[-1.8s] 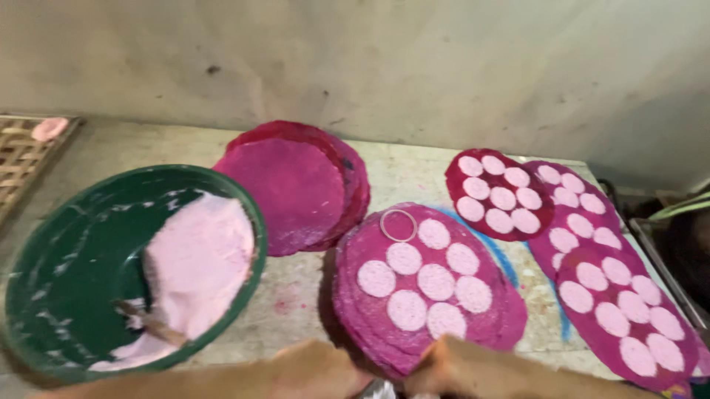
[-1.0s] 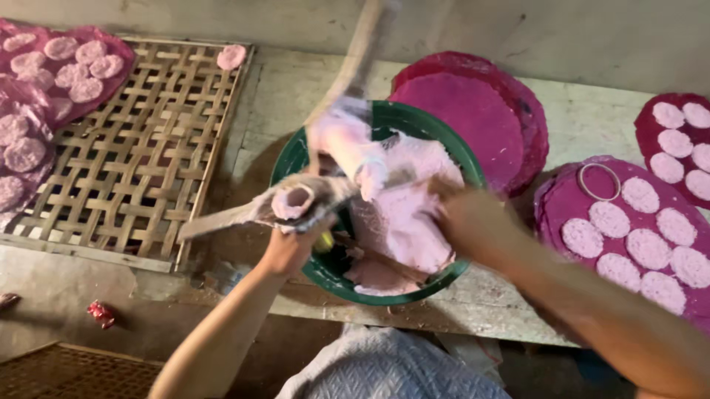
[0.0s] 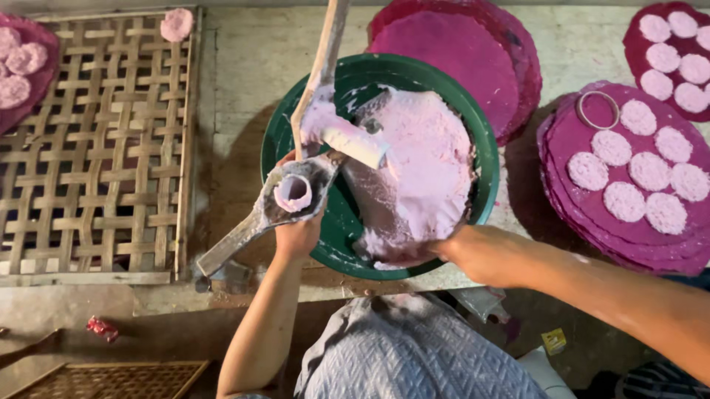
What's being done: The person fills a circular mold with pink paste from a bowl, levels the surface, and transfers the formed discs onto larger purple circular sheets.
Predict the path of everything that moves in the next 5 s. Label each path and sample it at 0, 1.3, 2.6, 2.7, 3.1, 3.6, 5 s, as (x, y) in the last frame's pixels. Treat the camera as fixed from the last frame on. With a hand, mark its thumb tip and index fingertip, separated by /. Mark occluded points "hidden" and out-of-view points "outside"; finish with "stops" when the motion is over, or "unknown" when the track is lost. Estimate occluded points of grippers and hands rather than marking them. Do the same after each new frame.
wooden dough press with brass barrel: (305, 172) (399, 186) (390, 143) (486, 197) (620, 271) outside (680, 173)
wooden spatula: (408, 253) (416, 200) (371, 226) stops
left hand: (328, 185)/(305, 153) (406, 209)/(404, 175) (381, 196)/(388, 175) (433, 243)/(448, 228) (592, 285)/(579, 260) outside (602, 95)/(640, 81)
right hand: (456, 258)/(430, 254) (460, 230)/(436, 205) (492, 217)/(474, 162) (594, 203)/(532, 136) (679, 313)/(709, 253) outside outside/(661, 223)

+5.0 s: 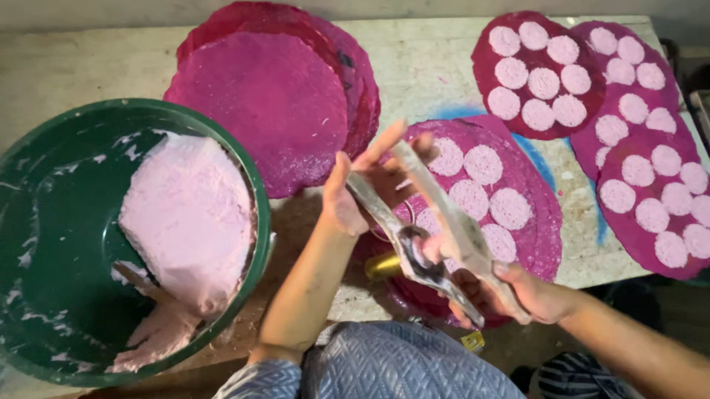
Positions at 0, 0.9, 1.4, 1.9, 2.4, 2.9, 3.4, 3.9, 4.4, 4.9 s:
wooden dough press with brass barrel: (442, 242) (399, 210) (401, 192) (404, 192) (392, 179) (442, 161) (524, 204) (541, 224) (526, 217) (324, 124)
white ring mold: (392, 219) (392, 219) (392, 219) (392, 219) (392, 219) (389, 226) (404, 227) (405, 225) (397, 225) (403, 231)
left hand: (331, 158)/(396, 132) (296, 162)/(314, 153) (303, 127)/(323, 131) (311, 133)/(335, 135) (309, 118)/(338, 119) (364, 233)/(364, 214) (378, 229)/(381, 216) (372, 239)/(383, 210) (379, 230)/(388, 199) (408, 255)/(390, 205)
right hand: (500, 259)/(452, 285) (440, 215)/(457, 263) (440, 211)/(449, 238) (449, 208)/(457, 242) (437, 201)/(429, 218) (487, 209)/(432, 195) (556, 254)/(499, 207) (566, 278)/(514, 221) (546, 265)/(492, 233) (335, 157)/(365, 137)

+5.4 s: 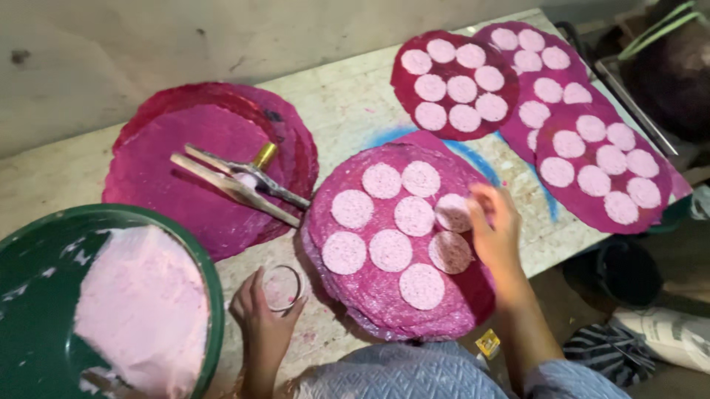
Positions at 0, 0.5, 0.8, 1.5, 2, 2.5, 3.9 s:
purple sheet with pink discs: (402, 233) (389, 230) (387, 231) (413, 225) (543, 144) (523, 159) (523, 159)
stack of round purple sheets: (399, 244) (399, 244) (399, 244) (399, 244) (399, 244) (399, 244) (388, 219)
left hand: (301, 297)/(260, 265) (315, 220)/(306, 200) (304, 211)/(304, 194) (346, 180)/(361, 157) (466, 118)/(477, 100) (388, 157)/(381, 141) (339, 274)/(347, 262)
right hand: (465, 203)/(469, 189) (468, 246)/(479, 236) (463, 244)/(472, 228) (505, 220)/(498, 203) (644, 121)/(634, 111) (590, 180)/(589, 173) (460, 254)/(445, 243)

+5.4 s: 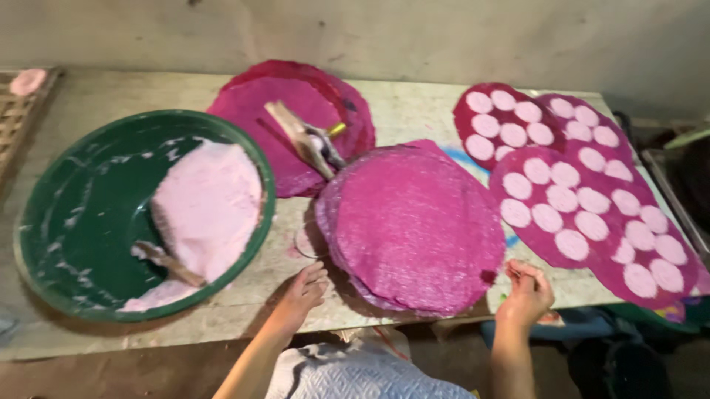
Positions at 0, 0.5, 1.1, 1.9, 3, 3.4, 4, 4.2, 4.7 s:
wooden dough press with brass barrel: (311, 144) (284, 144) (282, 132) (495, 205) (544, 245) (517, 229) (431, 205) (368, 209) (336, 192)
white ring mold: (312, 242) (312, 242) (312, 242) (312, 242) (312, 242) (305, 237) (342, 215) (335, 212) (335, 212)
stack of round purple sheets: (410, 229) (410, 229) (410, 229) (394, 210) (408, 236) stops
left hand: (323, 281)/(322, 263) (112, 297)/(122, 265) (130, 278)/(148, 254) (329, 213)/(341, 216) (301, 244)/(303, 222) (292, 257)/(293, 251) (345, 223)/(344, 201) (291, 151)/(339, 145) (260, 157)/(284, 163)
right hand: (519, 263)/(515, 256) (296, 172)/(317, 142) (283, 159)/(299, 150) (484, 262)/(461, 250) (533, 291)/(513, 272) (515, 274)/(498, 257) (451, 236)/(432, 257) (415, 229)/(412, 263) (371, 196)/(391, 230)

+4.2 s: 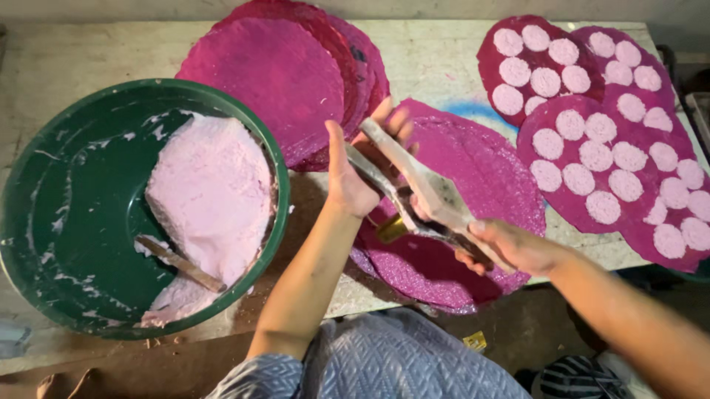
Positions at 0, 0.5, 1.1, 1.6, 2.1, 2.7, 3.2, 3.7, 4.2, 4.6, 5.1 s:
wooden dough press with brass barrel: (427, 205) (385, 183) (390, 173) (404, 176) (411, 159) (453, 155) (531, 208) (529, 217) (365, 382) (104, 328) (42, 194)
white ring mold: (383, 219) (383, 219) (383, 219) (383, 219) (383, 219) (383, 219) (399, 204) (417, 166) stops
left hand: (327, 132)/(385, 120) (283, 136)/(315, 142) (301, 125)/(325, 137) (313, 130)/(335, 141) (321, 104)/(354, 111) (373, 197)/(344, 158) (405, 231)/(377, 162) (492, 235)/(511, 145) (343, 395)/(372, 361) (93, 330)/(110, 317) (58, 235)/(76, 210)
right hand: (475, 222)/(466, 255) (424, 183)/(443, 219) (429, 180)/(435, 196) (442, 181)/(454, 208) (451, 166)/(455, 190) (492, 179)/(473, 206) (556, 250)/(507, 256) (545, 271)/(526, 260) outside/(427, 369) (194, 382)/(233, 344) (176, 222)/(153, 179)

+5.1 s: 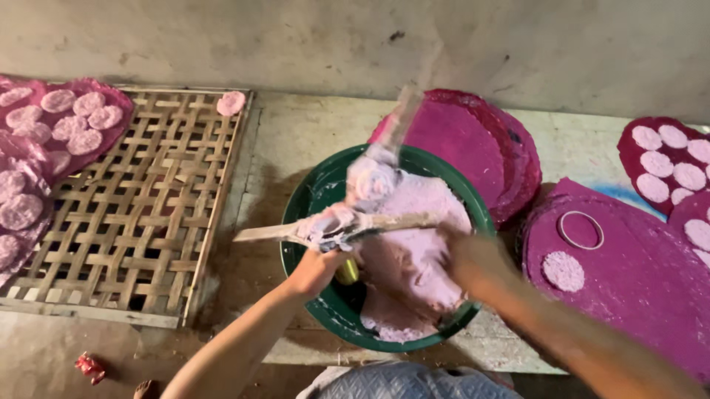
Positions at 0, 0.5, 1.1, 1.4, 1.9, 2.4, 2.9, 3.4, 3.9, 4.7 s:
wooden dough press with brass barrel: (349, 216) (328, 182) (356, 177) (361, 158) (363, 162) (373, 212) (347, 183) (348, 165) (355, 166) (375, 235)
wooden spatula: (384, 278) (393, 272) (436, 221) (387, 231) (389, 220) (408, 237) (370, 202) (376, 230) (417, 222) (415, 255)
left hand: (361, 249)/(364, 231) (341, 204)/(326, 163) (359, 200)/(342, 134) (352, 169)/(334, 117) (362, 178)/(336, 118) (376, 228)/(376, 181) (359, 204)/(347, 160) (357, 191)/(329, 127) (359, 190)/(339, 125) (386, 254)/(386, 205)
right hand: (442, 251)/(435, 215) (435, 282)/(435, 283) (467, 254)/(459, 248) (402, 268)/(397, 257) (416, 253)/(410, 238) (411, 249)/(406, 234) (410, 255)/(397, 218) (417, 267)/(409, 242) (440, 254)/(428, 241) (428, 269)/(409, 247)

